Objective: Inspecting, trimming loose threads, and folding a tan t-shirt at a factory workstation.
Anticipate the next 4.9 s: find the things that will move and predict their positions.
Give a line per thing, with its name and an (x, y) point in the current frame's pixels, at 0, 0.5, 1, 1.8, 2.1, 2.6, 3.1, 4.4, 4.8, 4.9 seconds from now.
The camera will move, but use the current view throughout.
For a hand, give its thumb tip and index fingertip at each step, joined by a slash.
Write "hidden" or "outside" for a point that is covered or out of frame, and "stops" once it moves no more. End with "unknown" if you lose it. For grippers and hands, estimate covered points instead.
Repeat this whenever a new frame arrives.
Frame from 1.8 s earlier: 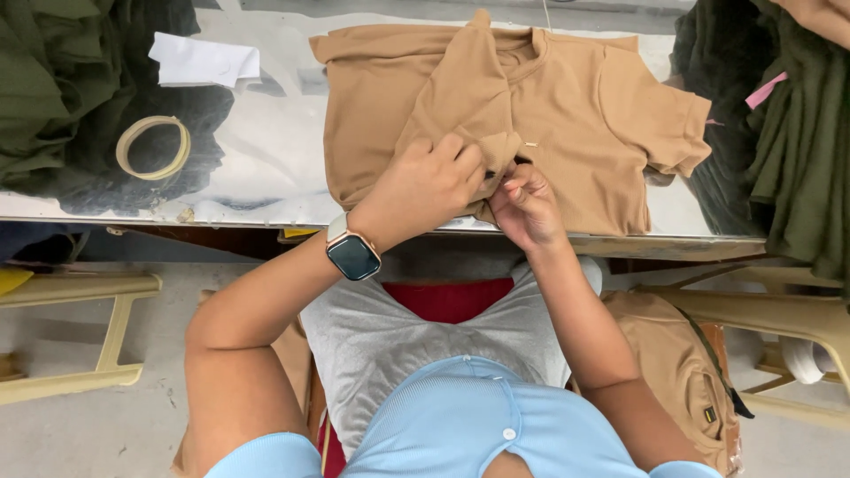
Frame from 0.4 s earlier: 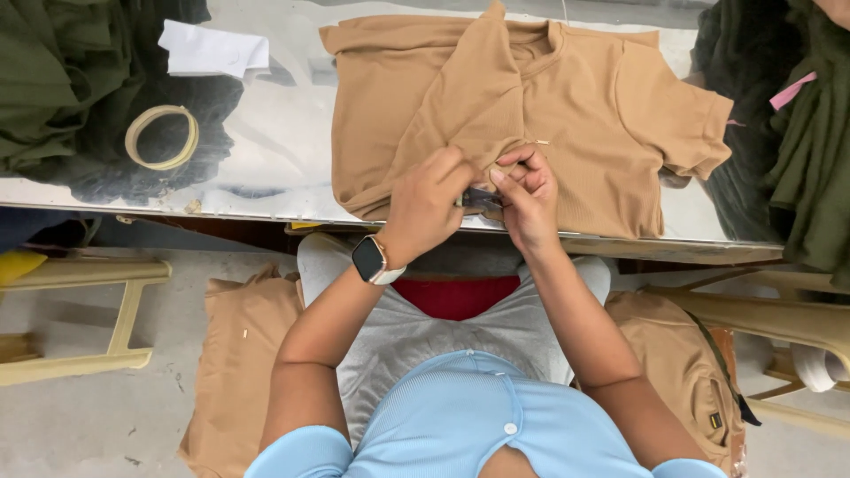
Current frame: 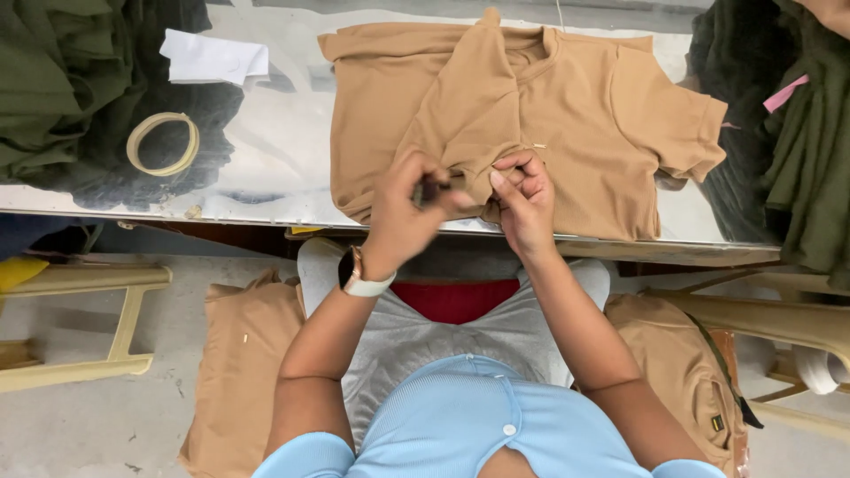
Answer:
tan t-shirt: (515, 122) (514, 126) (509, 129) (503, 130) (505, 132) (507, 126) (505, 129) (518, 225) (544, 112) (530, 109)
black thread snips: (430, 190) (414, 179) (415, 190) (447, 193) (474, 183) (437, 186) (450, 195) (102, 125) (291, 178) (320, 186)
left hand: (472, 194)/(447, 181) (440, 171)/(439, 182) (440, 182)/(440, 199) (450, 209)/(442, 188) (453, 193)/(458, 186) (465, 192)/(447, 186) (456, 209)/(438, 188) (163, 111)/(172, 112) (316, 8)/outside (329, 23)/(326, 6)
right hand: (499, 176)/(505, 166) (464, 194)/(499, 160) (449, 197)/(473, 161) (494, 166)/(495, 172) (499, 177)/(496, 181) (483, 200)/(488, 189) (503, 194)/(504, 195) unknown

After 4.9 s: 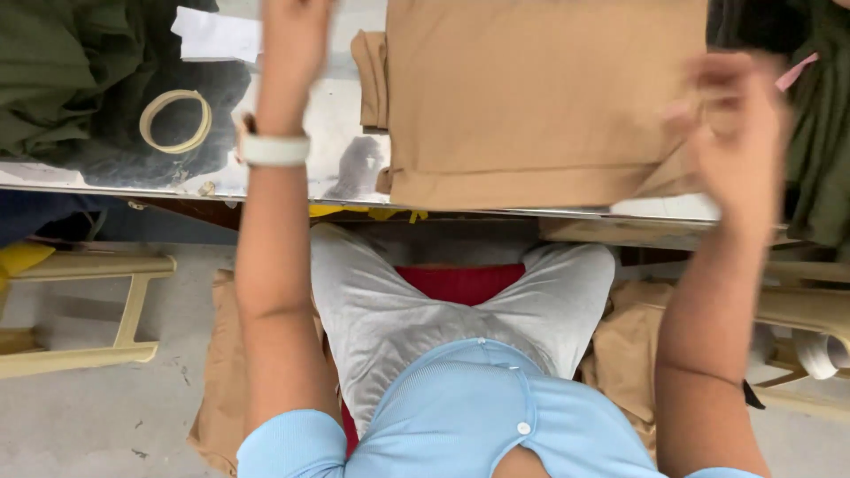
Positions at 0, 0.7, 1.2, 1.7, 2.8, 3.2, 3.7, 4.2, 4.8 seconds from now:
tan t-shirt: (547, 93) (570, 94) (567, 94) (569, 98) stops
black thread snips: (344, 162) (459, 205) (471, 175) (471, 179) (458, 175) (483, 185) (483, 186) (501, 151) (486, 191)
left hand: (350, 3)/outside (463, 212)/(454, 192) (482, 190)/(464, 170) (475, 206)/(462, 175) (454, 189)/(457, 172) (464, 192)/(478, 175) (486, 194)/(477, 182) (509, 165)/(501, 149) (486, 198)/(479, 187)
right hand: (678, 118)/(681, 93) (631, 163)/(641, 155) (517, 150)/(519, 156) (502, 190)/(503, 170) (516, 175)/(519, 167) (493, 189)/(502, 186) (512, 172)/(509, 180) (590, 195)/(587, 196) (509, 191)/(512, 197)

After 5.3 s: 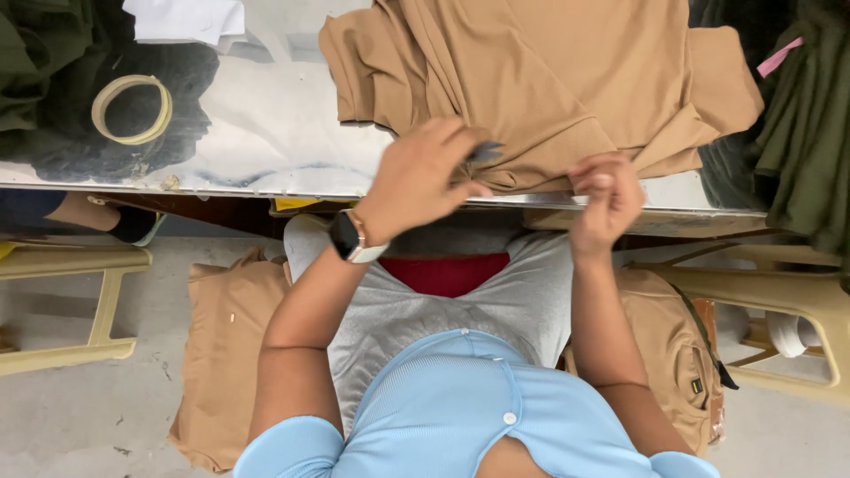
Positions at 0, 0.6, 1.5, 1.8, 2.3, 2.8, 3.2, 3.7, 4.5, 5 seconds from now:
tan t-shirt: (545, 77) (504, 78) (506, 80) (508, 79) (505, 83) (506, 88) stops
black thread snips: (478, 153) (225, 152) (482, 145) (432, 170) (530, 151) (474, 202) (467, 196) (460, 202) (471, 224) (462, 221)
left hand: (487, 194)/(488, 147) (257, 117)/(240, 131) (521, 134)/(518, 139) (473, 135)/(461, 170) (561, 188)/(572, 129) (530, 203)/(522, 202) (520, 197)/(514, 194) (512, 204)/(510, 199) (511, 205)/(510, 209) (506, 204)/(505, 206)
right hand: (606, 176)/(574, 184) (604, 151)/(681, 122) (637, 160)/(633, 188) (637, 179)/(628, 207) (607, 170)/(620, 201) (597, 198)/(607, 227) (595, 192)/(602, 222) (576, 204)/(603, 222) (581, 195)/(592, 210) (573, 199)/(589, 213)

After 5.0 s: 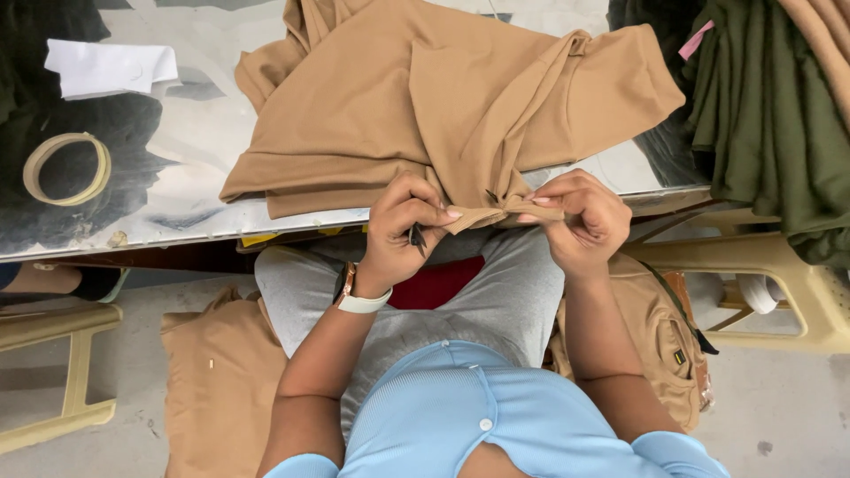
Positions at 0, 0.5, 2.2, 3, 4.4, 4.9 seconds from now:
tan t-shirt: (438, 106) (445, 114) (464, 4) (406, 125) (419, 119) (422, 112)
black thread snips: (416, 239) (135, 179) stops
left hand: (457, 215)/(456, 218) (148, 187)/(125, 176) outside outside outside outside
right hand: (520, 202)/(539, 213) (605, 189)/(618, 157) (790, 236)/(761, 224) (488, 31)/outside outside outside

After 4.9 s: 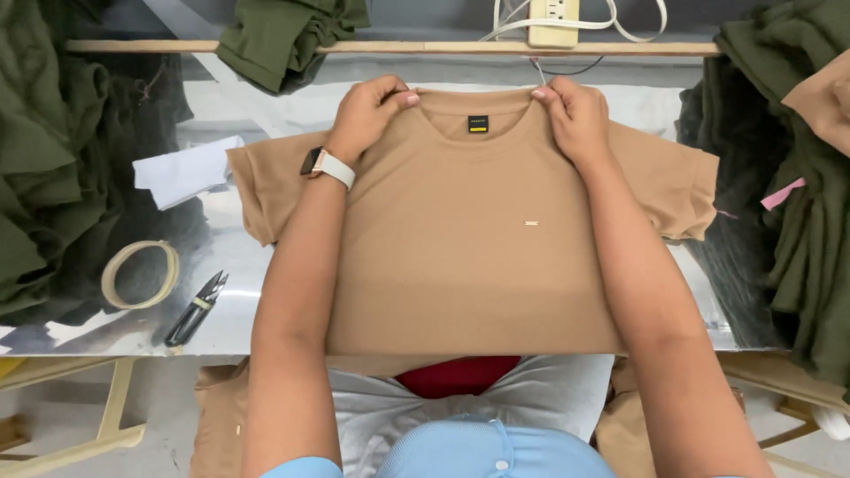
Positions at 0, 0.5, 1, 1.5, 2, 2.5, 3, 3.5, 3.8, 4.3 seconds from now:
tan t-shirt: (471, 239) (468, 225) (466, 234) (465, 234) (451, 228) (489, 232) (486, 193) (489, 194) (484, 226) (467, 234)
left hand: (414, 95)/(405, 105) (385, 67)/(374, 88) (349, 79)/(340, 96) (281, 117)/(275, 110) (283, 77)/(259, 75) (268, 83)/(266, 77) (217, 3)/outside (363, 176)/(349, 139) (371, 250)/(341, 192) (280, 139)/(230, 122)
right hand: (540, 87)/(557, 109) (557, 75)/(581, 105) (560, 67)/(572, 91) (434, 176)/(415, 152) (447, 145)/(442, 130) (674, 197)/(674, 164) (663, 110)/(664, 84) (735, 96)/(728, 85) (625, 211)/(643, 173) (610, 199)/(615, 165)

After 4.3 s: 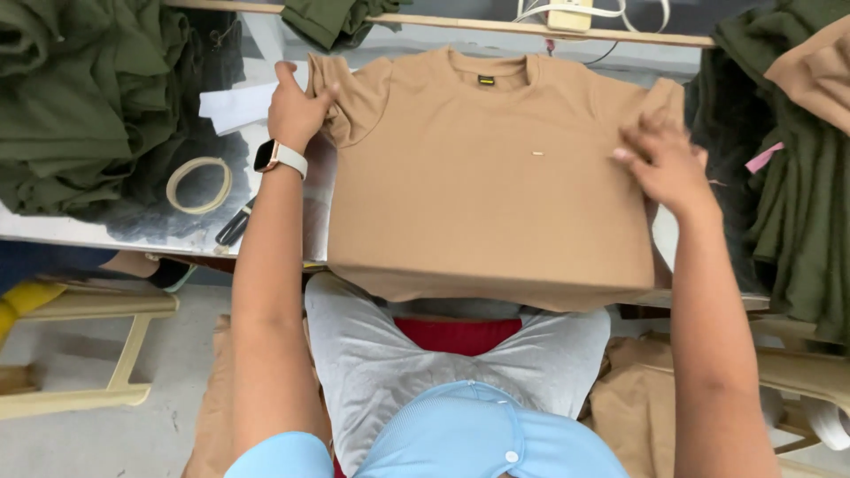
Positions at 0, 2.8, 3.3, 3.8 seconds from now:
tan t-shirt: (489, 183) (519, 111) (516, 135) (512, 167)
right hand: (618, 153)/(623, 129) outside unknown

